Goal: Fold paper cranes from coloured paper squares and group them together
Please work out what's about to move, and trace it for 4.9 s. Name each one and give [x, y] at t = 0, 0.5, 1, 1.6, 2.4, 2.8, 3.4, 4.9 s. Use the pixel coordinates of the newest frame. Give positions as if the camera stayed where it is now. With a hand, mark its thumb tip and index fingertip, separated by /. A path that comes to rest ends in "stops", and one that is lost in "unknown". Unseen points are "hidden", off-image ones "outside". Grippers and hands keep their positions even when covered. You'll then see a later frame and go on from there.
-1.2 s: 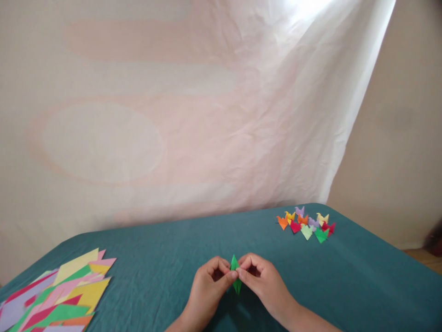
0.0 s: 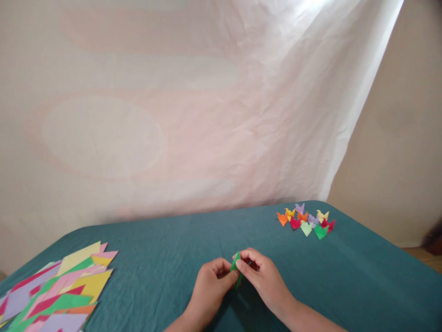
green paper crane: [237, 268] [241, 278] [228, 262] [233, 266] [236, 273] [233, 272] [236, 278] [235, 271]
left hand: [239, 272]/[235, 281] [245, 278]/[241, 286] [232, 259]/[228, 267] [234, 266]/[230, 274] [237, 271]/[233, 277] [234, 265]/[234, 274] [235, 269]/[238, 278] [240, 274]/[236, 282]
right hand: [238, 263]/[236, 265] [240, 259]/[247, 271] [234, 272]/[239, 280] [237, 264]/[239, 274] [240, 265]/[238, 266] [240, 264]/[239, 266] [240, 262]/[240, 267] [240, 261]/[240, 271]

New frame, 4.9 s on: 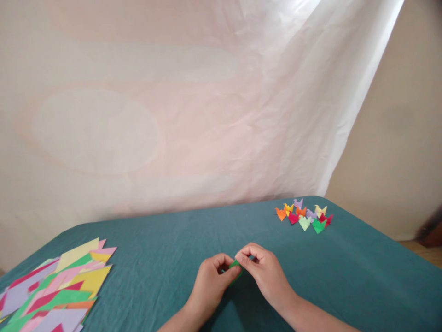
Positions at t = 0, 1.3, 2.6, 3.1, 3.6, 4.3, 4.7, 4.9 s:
left hand: [240, 267]/[235, 275] [236, 261]/[235, 272] [236, 266]/[235, 273] [236, 263]/[234, 272] [235, 261]/[233, 269] stops

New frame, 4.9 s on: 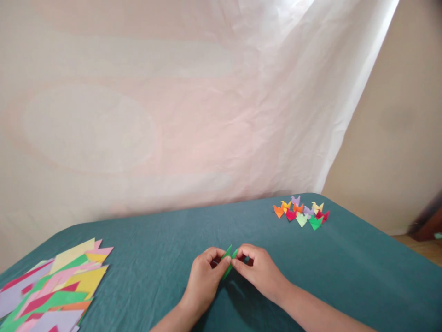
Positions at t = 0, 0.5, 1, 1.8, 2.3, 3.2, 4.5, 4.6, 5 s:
green paper crane: [229, 261] [230, 260] [231, 258] [234, 270] [231, 260] [231, 270] [228, 267] stops
left hand: [229, 258]/[229, 265] [228, 256]/[229, 265] [229, 258]/[229, 264] [236, 269]/[239, 267] [230, 259]/[228, 269] [234, 266]/[230, 275] [231, 260]/[229, 269] stops

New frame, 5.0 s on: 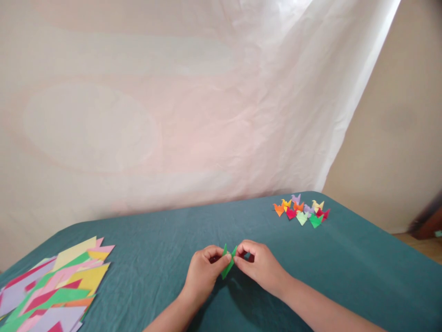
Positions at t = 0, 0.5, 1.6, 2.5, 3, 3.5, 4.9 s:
left hand: [230, 256]/[229, 264] [230, 257]/[230, 266] [232, 257]/[228, 265] [232, 254]/[231, 262] [239, 263]/[232, 272] [232, 253]/[231, 266] [235, 258]/[231, 267]
right hand: [237, 259]/[238, 264] [237, 260]/[240, 268] [235, 256]/[237, 261] [234, 257]/[239, 265] [238, 247]/[240, 255] [235, 255]/[232, 256] [240, 258]/[237, 260]

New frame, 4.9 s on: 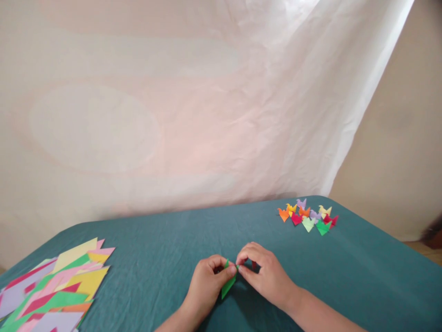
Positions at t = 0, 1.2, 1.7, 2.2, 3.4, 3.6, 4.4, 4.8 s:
green paper crane: [229, 279] [228, 275] [227, 272] [228, 270] [233, 275] [235, 273] [232, 266] [233, 264]
left hand: [238, 267]/[233, 276] [236, 262]/[235, 270] [234, 261]/[234, 267] [235, 263]/[235, 271] [235, 268]/[230, 278] [237, 269]/[231, 278] [234, 262]/[226, 273] [234, 260]/[226, 271]
right hand: [243, 267]/[240, 270] [241, 266]/[240, 267] [238, 266]/[239, 271] [241, 268]/[241, 273] [241, 260]/[241, 267] [241, 258]/[241, 266] [237, 263]/[240, 269] [238, 262]/[242, 271]

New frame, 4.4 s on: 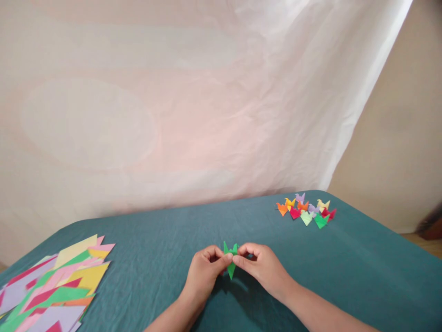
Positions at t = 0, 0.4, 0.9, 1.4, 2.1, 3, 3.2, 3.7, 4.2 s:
left hand: [233, 255]/[225, 266] [233, 253]/[225, 263] [232, 255]/[230, 257] [230, 250]/[232, 250] [229, 249]/[231, 253] [231, 251]/[230, 260] stops
right hand: [236, 256]/[239, 262] [237, 255]/[241, 263] [237, 252]/[244, 254] [238, 252]/[234, 249] [239, 251]/[236, 251] [239, 250]/[238, 257] stops

